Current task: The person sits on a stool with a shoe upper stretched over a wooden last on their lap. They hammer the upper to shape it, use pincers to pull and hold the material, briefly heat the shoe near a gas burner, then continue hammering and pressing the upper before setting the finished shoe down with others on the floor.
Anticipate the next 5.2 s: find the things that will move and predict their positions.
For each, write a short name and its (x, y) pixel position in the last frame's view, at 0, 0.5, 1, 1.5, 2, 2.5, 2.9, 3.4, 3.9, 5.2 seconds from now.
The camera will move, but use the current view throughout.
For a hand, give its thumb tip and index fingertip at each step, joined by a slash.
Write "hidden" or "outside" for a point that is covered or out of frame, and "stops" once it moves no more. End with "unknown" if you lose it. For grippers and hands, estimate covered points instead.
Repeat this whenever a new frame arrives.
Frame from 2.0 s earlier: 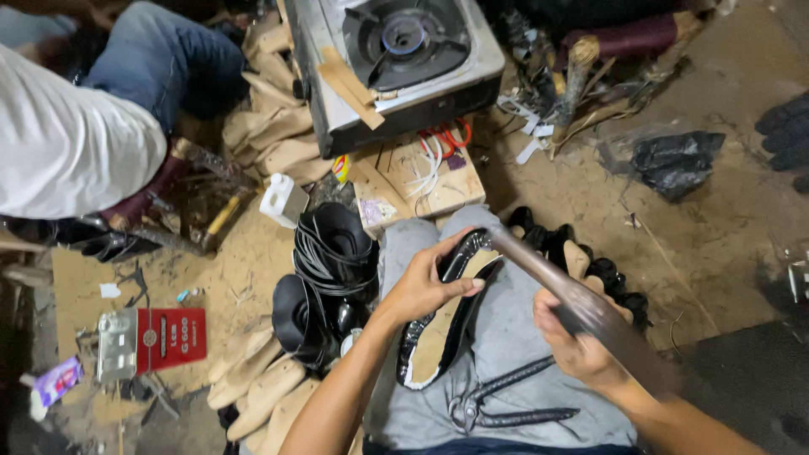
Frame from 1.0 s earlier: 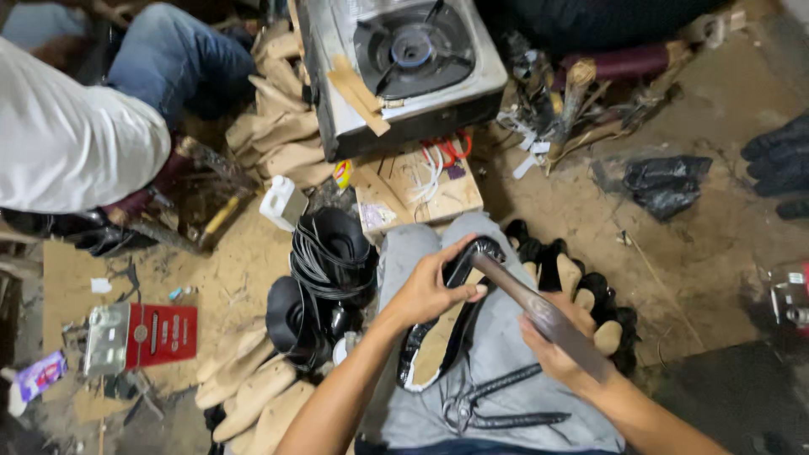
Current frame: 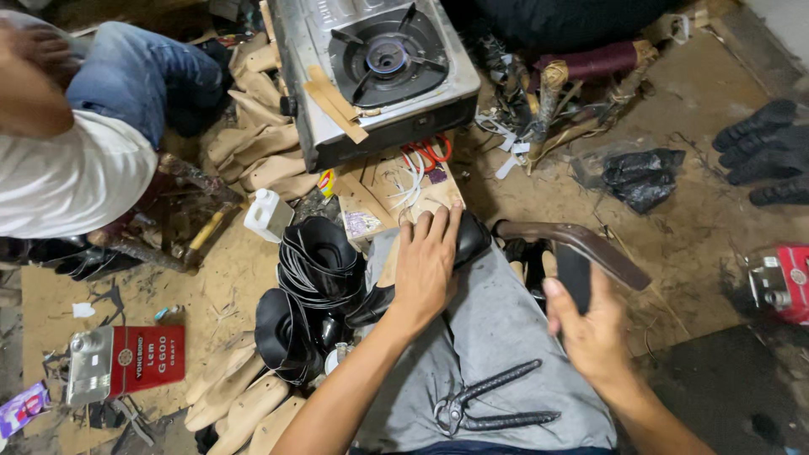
black shoe on wooden last: (453, 248) (420, 217) (403, 241) (434, 240) (392, 17) (384, 19) (387, 15) (406, 282) (383, 263) (366, 278)
cobbler's hammer with black handle: (574, 257) (552, 348) (459, 405) stops
black metal pincers: (482, 406) (482, 406) (482, 406) (482, 406) hidden hidden hidden hidden (455, 403) (405, 318)
left hand: (446, 272)/(454, 202) (437, 252)/(400, 172) (423, 265)/(359, 187) (392, 249)/(369, 202) (397, 270)/(403, 252) (394, 266)/(402, 249) (393, 268)/(402, 251) (307, 193)/(334, 200) (345, 208)/(386, 238) (307, 235)/(347, 259)
right hand: (551, 278)/(558, 257) (566, 356)/(556, 347) (544, 309)/(545, 299) (479, 246)/(417, 254) (412, 70)/outside (411, 62)/outside (378, 61)/(412, 45) (456, 265)/(402, 302) (462, 411)/(456, 386) (415, 333)/(419, 327)

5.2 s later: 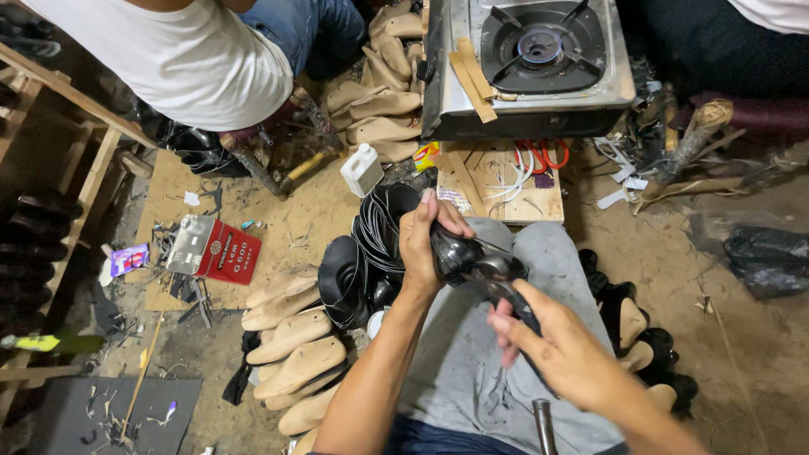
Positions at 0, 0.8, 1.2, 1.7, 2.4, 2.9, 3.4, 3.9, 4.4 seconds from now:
black shoe on wooden last: (465, 255) (485, 268) (535, 323) (513, 329) (479, 272) (476, 274) (479, 282) (478, 291) (480, 295)
black metal pincers: (512, 303) (516, 323) (563, 392) (550, 381) (480, 291) (471, 303) (475, 315) (472, 331) (473, 333)
left hand: (425, 196)/(452, 232) (454, 208)/(480, 246) (461, 248)/(534, 231) (496, 276)/(512, 304) (441, 249)/(457, 240) (442, 279)/(452, 257) (444, 291)/(455, 266) (442, 303)/(457, 273) (436, 312)/(456, 280)
right hand: (496, 325)/(498, 321) (500, 331)/(515, 314) (536, 379)/(544, 373) (528, 381)/(543, 353) (479, 315)/(497, 302) (477, 337)/(488, 320) (468, 341)/(478, 325) (468, 357)/(473, 346) (461, 360)/(467, 355)

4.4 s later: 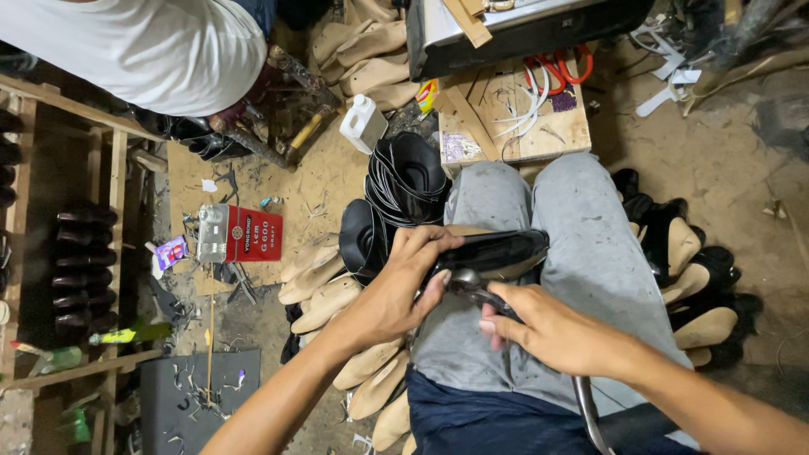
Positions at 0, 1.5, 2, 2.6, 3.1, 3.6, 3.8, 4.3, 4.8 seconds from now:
black shoe on wooden last: (489, 254) (534, 198) (526, 211) (524, 205) (549, 200) (549, 205) (541, 203) (543, 206) (549, 207)
cobbler's hammer with black handle: (607, 430) hidden (576, 256) (477, 266) (457, 206) (487, 225) (544, 272) (493, 241) (517, 255)
black metal pincers: (488, 296) hidden (493, 375) stops
left hand: (443, 280)/(460, 241) (486, 217)/(465, 161) (498, 225)/(461, 179) stops
right hand: (479, 325)/(486, 318) (610, 315)/(609, 280) (583, 291)/(592, 257) (504, 250)/(513, 228) (501, 226)/(509, 192) (513, 243)/(522, 225) (533, 257)/(543, 236) (515, 255)/(526, 241) (530, 263)/(541, 246)

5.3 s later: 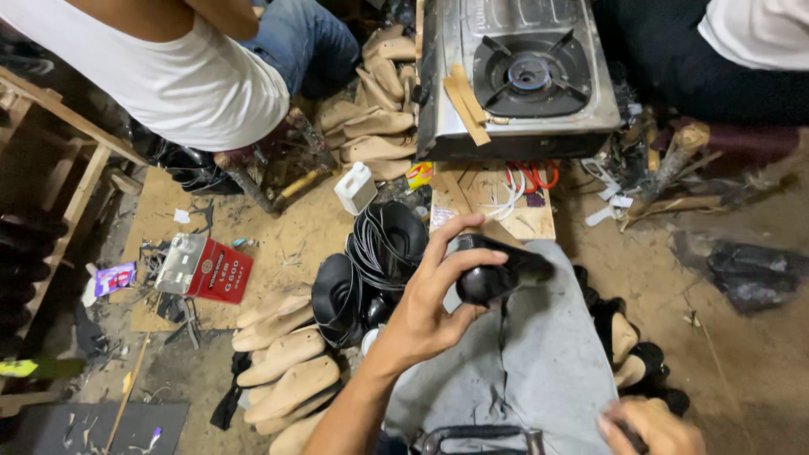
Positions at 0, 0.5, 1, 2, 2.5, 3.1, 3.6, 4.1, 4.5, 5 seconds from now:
black shoe on wooden last: (496, 272) (520, 310) (506, 315) (498, 308) (462, 239) (469, 244) (463, 247) (506, 275) (499, 299) (488, 294)
black metal pincers: (465, 441) (465, 441) (465, 441) (465, 441) (449, 450) (509, 350) (502, 329) (527, 198) (495, 186) (505, 182)
left hand: (482, 314)/(493, 260) (489, 344)/(502, 255) (469, 324)/(452, 283) (438, 227)/(508, 234) (463, 220)/(459, 213) (486, 248)/(476, 222) (479, 258)/(467, 227) (510, 307)/(501, 264) (471, 336)/(463, 289) (455, 322)/(437, 291)
right hand: (601, 413)/(610, 402) (496, 369)/(566, 248) (487, 380)/(541, 295) (502, 386)/(533, 331) (459, 439)/(463, 414) (493, 370)/(483, 346) (497, 318)/(482, 326) (524, 219)/(532, 209) (501, 210)/(501, 195) (463, 219)/(473, 204)

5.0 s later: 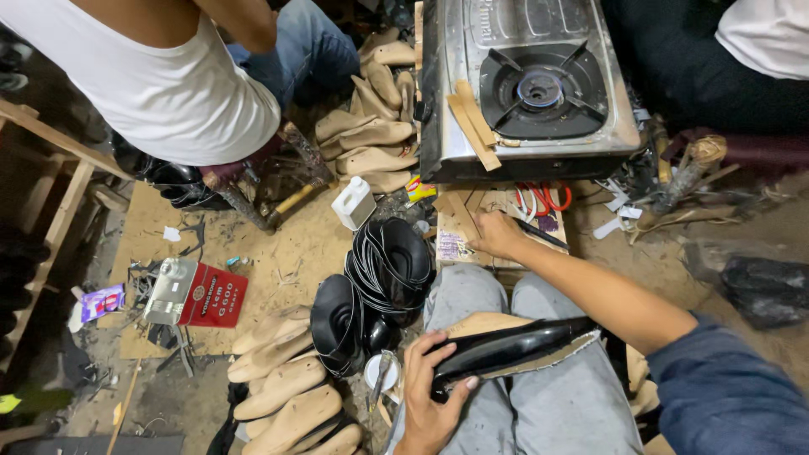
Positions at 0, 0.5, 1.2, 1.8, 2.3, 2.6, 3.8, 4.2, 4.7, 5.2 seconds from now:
black shoe on wooden last: (508, 350) (510, 347) (521, 339) (522, 341) (522, 346) (525, 344) (524, 341) (538, 343) (552, 351) (552, 351)
tan cardboard strip: (463, 217) (465, 201) (529, 53) (551, 59) (546, 79) (546, 79) (547, 72) (563, 87) (500, 200) (466, 272)
left hand: (472, 381)/(451, 347) (474, 379)/(453, 344) (483, 372)/(461, 339) (484, 373)/(462, 339) (483, 375)/(463, 343) (484, 374)/(464, 341) (484, 373)/(464, 340) (487, 361)/(465, 325) (462, 311)/(442, 283) (443, 294)/(434, 271)
right hand: (471, 245)/(481, 228) (500, 209)/(489, 211) (560, 68)/(559, 51) (574, 84)/(584, 71) (603, 80)/(603, 71) (582, 94)/(595, 89) (565, 103)/(582, 91) (578, 111)/(594, 100) (539, 170)/(533, 159) (481, 277)/(479, 273)

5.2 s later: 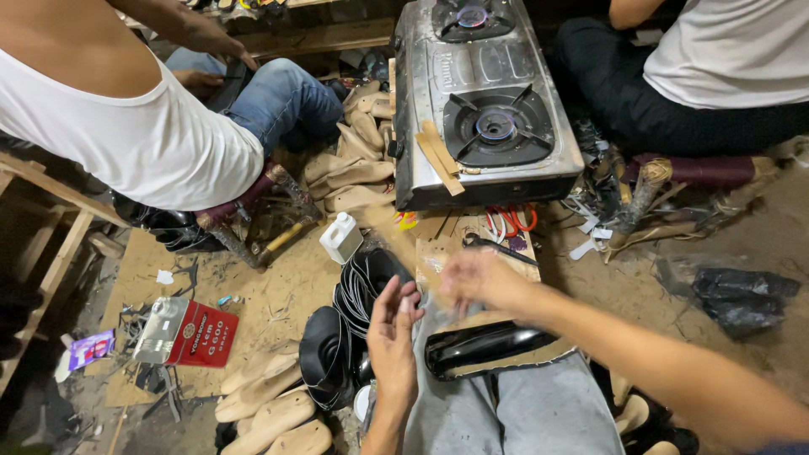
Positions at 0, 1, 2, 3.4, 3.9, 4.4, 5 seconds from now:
black shoe on wooden last: (496, 346) (499, 313) (495, 311) (507, 309) stops
cobbler's hammer with black handle: hidden outside outside (518, 329) (615, 381) (618, 345) (607, 332)
tan cardboard strip: (432, 286) (480, 159) (496, 308) (531, 309) (508, 308) stops
left hand: (409, 305)/(402, 286) (444, 300)/(437, 285) (420, 298)/(442, 289) (456, 298)/(446, 285) (457, 300)/(448, 286) (454, 299)/(446, 285) (453, 299)/(443, 282)
right hand: (445, 289)/(444, 286) (525, 182)/(518, 173) (551, 306)/(549, 300) (515, 364)/(526, 355) (562, 368)/(567, 361) (593, 374)/(589, 383) (581, 354)/(586, 362)

